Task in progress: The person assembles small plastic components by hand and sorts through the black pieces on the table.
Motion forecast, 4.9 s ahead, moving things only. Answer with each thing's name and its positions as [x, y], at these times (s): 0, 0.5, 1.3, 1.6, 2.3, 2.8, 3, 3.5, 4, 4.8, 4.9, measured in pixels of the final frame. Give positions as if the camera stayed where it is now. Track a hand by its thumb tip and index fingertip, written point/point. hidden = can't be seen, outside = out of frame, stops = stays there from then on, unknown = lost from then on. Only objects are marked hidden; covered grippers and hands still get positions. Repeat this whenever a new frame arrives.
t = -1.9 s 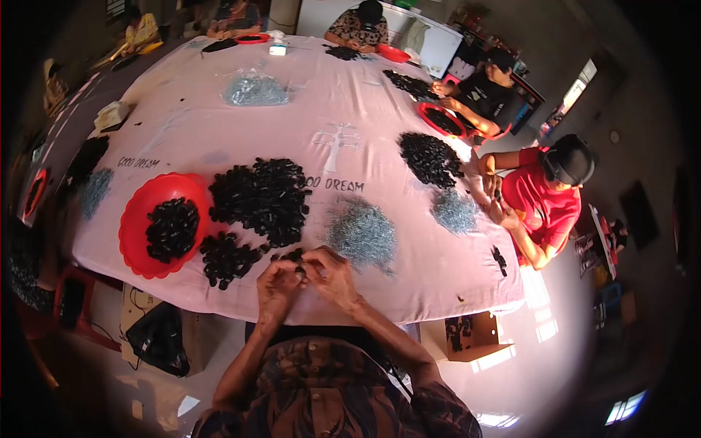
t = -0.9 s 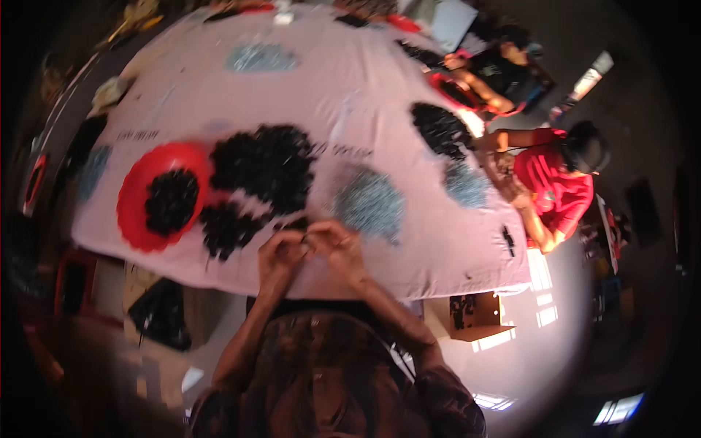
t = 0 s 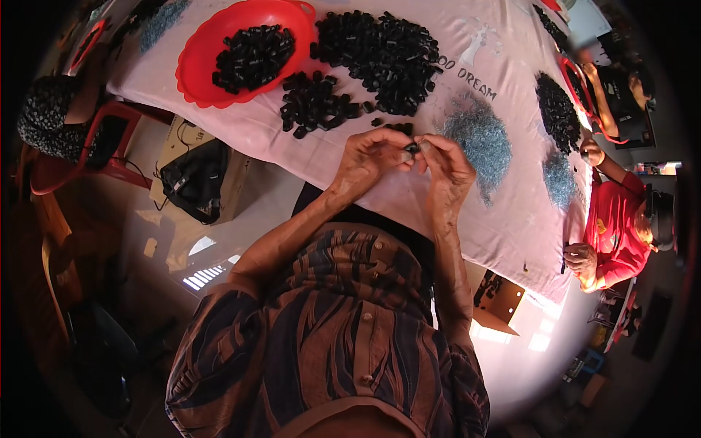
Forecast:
small black plastic piece: [412, 148] [410, 147] [426, 189] [422, 215] [419, 224] [418, 229] [422, 227] [414, 132] [411, 132] [414, 138] [414, 137]
small black plastic insert: hidden hidden hidden hidden hidden hidden [403, 124] [453, 125] [446, 133] [422, 133] [422, 133]
small bunch of black plastic pieces: [400, 127] [400, 127] [400, 127] [400, 127] [378, 126] [386, 130] [390, 131] hidden hidden hidden hidden
left hand: [400, 156]/[408, 142] [401, 152]/[403, 141] [418, 195]/[429, 188] [414, 219]/[431, 216] [410, 226]/[426, 226] [410, 232]/[425, 232] [412, 228]/[426, 228] [407, 138]/[418, 128] [405, 134]/[414, 127] [407, 141]/[415, 133] [407, 141]/[415, 133]
right hand: [421, 147]/[424, 137] [419, 147]/[419, 140] [449, 144]/[447, 138] [396, 126]/[394, 119] [379, 129]/[377, 119] [380, 127]/[371, 117] [405, 125]/[401, 111] [453, 131]/[456, 115] [446, 134]/[443, 118] [429, 132]/[421, 119] [428, 132]/[421, 119]

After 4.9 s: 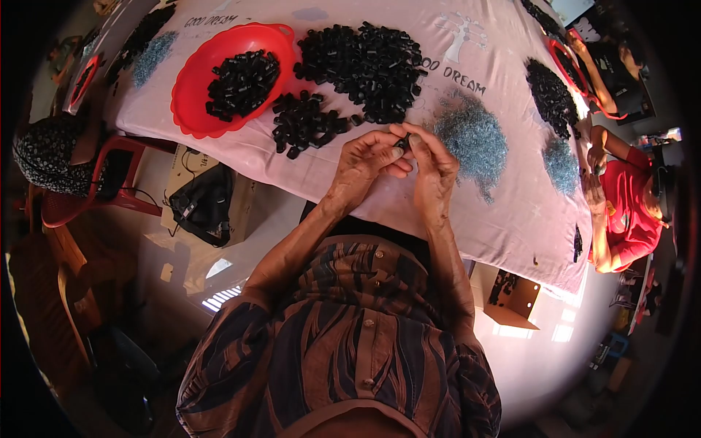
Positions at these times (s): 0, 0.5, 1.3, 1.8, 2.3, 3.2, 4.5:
right hand: [414, 138]/[405, 125] [413, 141]/[405, 128] [405, 143]/[399, 132] [407, 143]/[398, 131] [407, 142]/[397, 127] [412, 146]/[401, 127] [391, 158]/[393, 129]

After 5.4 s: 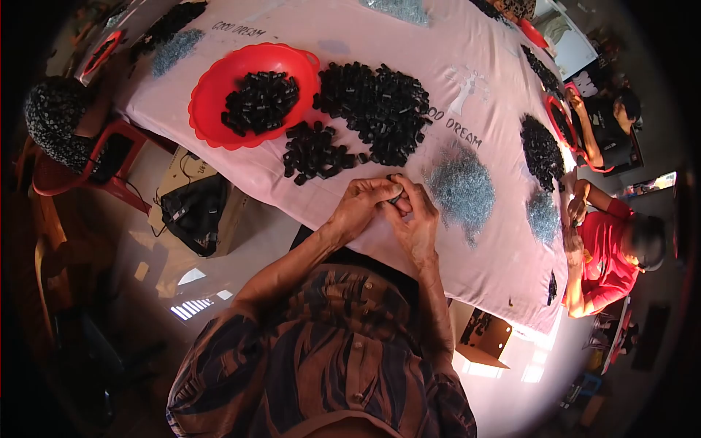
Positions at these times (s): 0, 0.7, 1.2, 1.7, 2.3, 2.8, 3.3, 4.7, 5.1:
left hand: [396, 187]/[405, 193] [396, 190]/[406, 196] [394, 200]/[407, 198] [392, 198]/[404, 200] [392, 197]/[403, 204] [387, 183]/[401, 193] [387, 182]/[401, 195] [384, 178]/[403, 188] [389, 189]/[402, 195]
right hand: [387, 202]/[399, 178] [390, 204]/[402, 184] [395, 207]/[403, 184] [392, 206]/[400, 185] [390, 204]/[395, 185] [387, 200]/[399, 182] [387, 201]/[403, 191] [390, 202]/[408, 190] [388, 203]/[407, 185]

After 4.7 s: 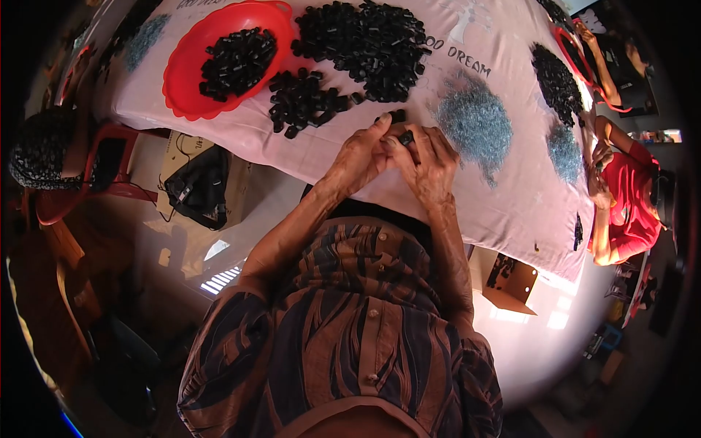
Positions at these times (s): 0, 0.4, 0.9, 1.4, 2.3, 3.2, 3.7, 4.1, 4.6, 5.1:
small black plastic piece: [405, 138] [403, 138] [401, 139] [401, 135] [401, 136] [401, 139] [402, 136] [401, 136] [402, 136] [394, 124]
left hand: [382, 116]/[406, 126] [389, 127]/[405, 133] [391, 129]/[406, 131] [388, 126]/[401, 126] [388, 129]/[402, 127] [389, 134]/[403, 128] [391, 135]/[401, 128] [384, 125]/[394, 122] [391, 131]/[400, 127] [385, 132]/[389, 118]

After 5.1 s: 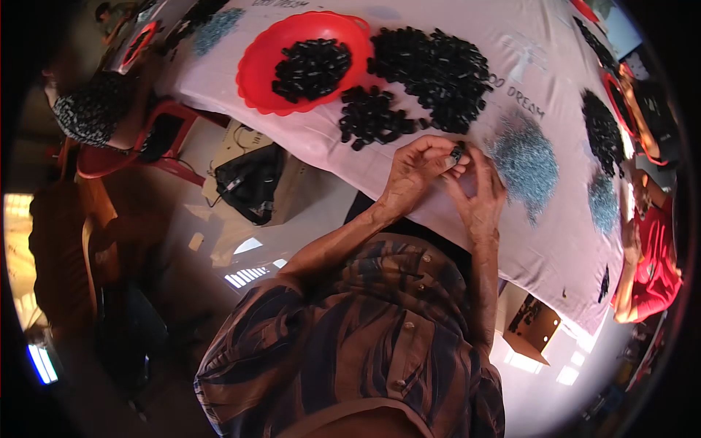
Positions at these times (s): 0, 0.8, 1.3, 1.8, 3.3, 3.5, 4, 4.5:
small black plastic piece: [457, 153] [434, 145] [459, 174] [472, 178] hidden hidden hidden hidden
left hand: [448, 159]/[452, 147] [423, 146]/[433, 135] [449, 177]/[458, 163] [457, 171]/[466, 165] [344, 73]/[346, 64] [412, 116]/[412, 108] [422, 134]/[427, 122] [454, 167]/[465, 155]
right hand: [449, 174]/[470, 147] [462, 170]/[468, 153] [443, 182]/[457, 145] [456, 181]/[470, 154] [471, 194]/[478, 180] stops

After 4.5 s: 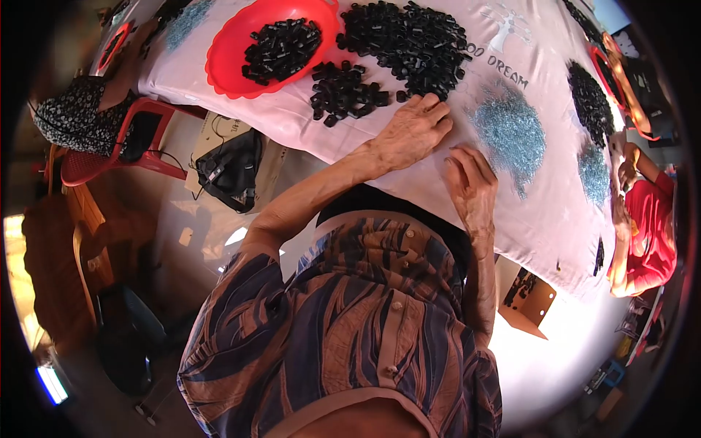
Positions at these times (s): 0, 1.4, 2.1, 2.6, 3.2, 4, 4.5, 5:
left hand: [434, 137]/[444, 124] [383, 67]/[386, 51] [407, 90]/[418, 72] [382, 57]/[376, 35] [374, 56]/[374, 36] [406, 76]/[411, 55] [370, 58]/[369, 41] [389, 63]/[398, 55]

